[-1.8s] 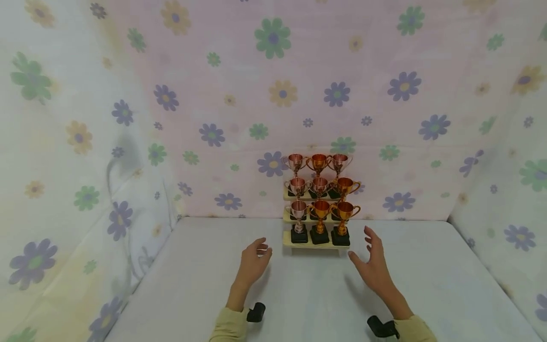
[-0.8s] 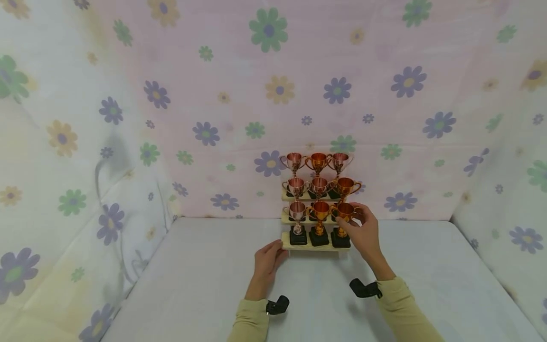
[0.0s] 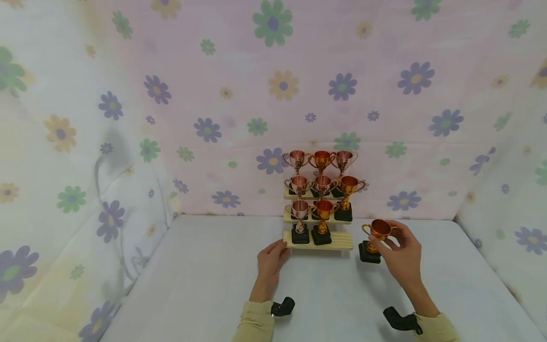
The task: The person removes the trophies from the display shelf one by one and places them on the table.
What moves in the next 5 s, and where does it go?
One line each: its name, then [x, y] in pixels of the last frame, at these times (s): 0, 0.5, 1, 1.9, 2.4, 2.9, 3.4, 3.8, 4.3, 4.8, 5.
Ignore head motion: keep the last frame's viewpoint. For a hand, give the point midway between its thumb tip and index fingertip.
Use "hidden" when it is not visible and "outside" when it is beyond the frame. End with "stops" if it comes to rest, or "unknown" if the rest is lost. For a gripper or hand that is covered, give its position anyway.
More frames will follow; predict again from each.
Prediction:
small gold trophy: [375, 240] [380, 224] [369, 214] stops
small gold trophy: [322, 221] [322, 221] [322, 221] [322, 221] [322, 221] [323, 223] [326, 227] [340, 240] [367, 251] [396, 242] [399, 234]
right hand: [371, 228] [377, 214] [366, 202] [364, 233] [331, 215] [316, 207] [320, 215] [334, 229] [363, 240] [394, 231] [398, 223]

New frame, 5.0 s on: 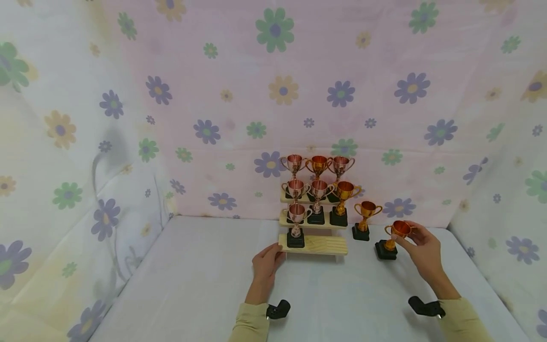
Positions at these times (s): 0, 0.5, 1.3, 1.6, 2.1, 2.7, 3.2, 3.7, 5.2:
small gold trophy: [393, 239] [389, 226] stops
small rose-gold trophy: [296, 225] [296, 225] [296, 225] [296, 225] [296, 225] [296, 225] [296, 225] [296, 226] [327, 254]
right hand: [392, 228] [387, 214] [384, 212] [384, 221] [376, 259] [329, 256] [304, 226] [293, 214] [321, 244]

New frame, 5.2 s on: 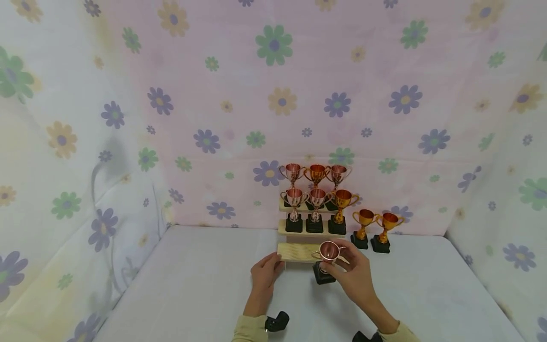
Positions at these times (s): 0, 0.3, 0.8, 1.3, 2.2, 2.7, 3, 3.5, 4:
small rose-gold trophy: [327, 262] [352, 279] [396, 284] [414, 258] [410, 237] stops
right hand: [320, 252] [345, 267] [393, 274] [411, 248] [407, 226] [407, 227] [407, 228] [408, 233] [398, 270]

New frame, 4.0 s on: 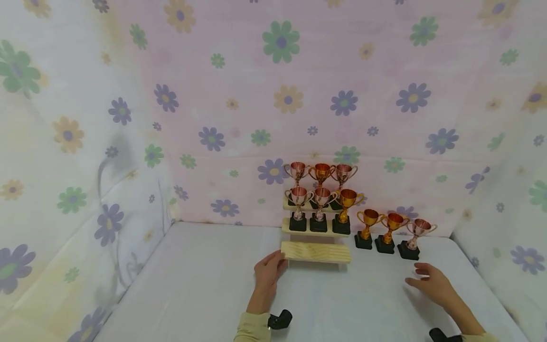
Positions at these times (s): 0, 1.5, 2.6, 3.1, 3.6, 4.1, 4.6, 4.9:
small gold trophy: [344, 211] [344, 211] [349, 213] [356, 217] [370, 240] [372, 246] stops
right hand: [403, 271] [346, 196] [345, 198] [353, 203] [368, 226] [370, 234] [371, 235] [371, 239]

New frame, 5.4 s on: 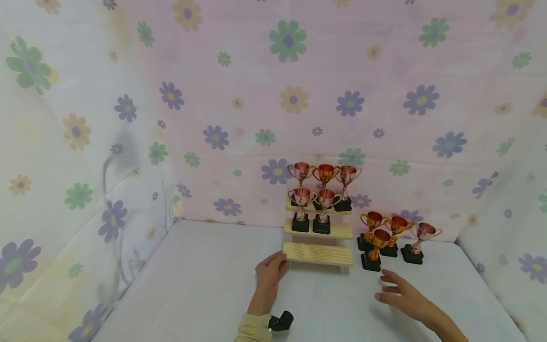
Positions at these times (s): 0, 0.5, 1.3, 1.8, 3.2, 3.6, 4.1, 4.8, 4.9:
small rose-gold trophy: [323, 211] [323, 211] [323, 211] [323, 212] [394, 224] [427, 251] [421, 261] [404, 257] [404, 257]
right hand: [369, 280] [349, 247] [329, 198] [319, 195] [394, 215] [429, 239] [422, 247] [403, 243] [403, 243]

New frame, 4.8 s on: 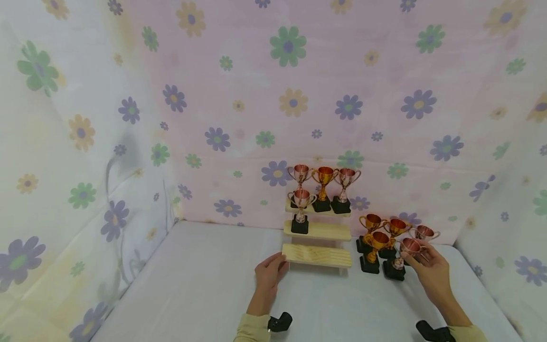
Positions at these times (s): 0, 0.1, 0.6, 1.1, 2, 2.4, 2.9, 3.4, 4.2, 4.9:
small rose-gold trophy: [301, 212] [301, 212] [301, 212] [301, 212] [301, 212] [301, 212] [301, 212] [300, 212] [301, 215] [317, 247]
right hand: [402, 245] [401, 245] [400, 245] [399, 245] [377, 295] [346, 258] [314, 204] [298, 196] [294, 200] [312, 235]

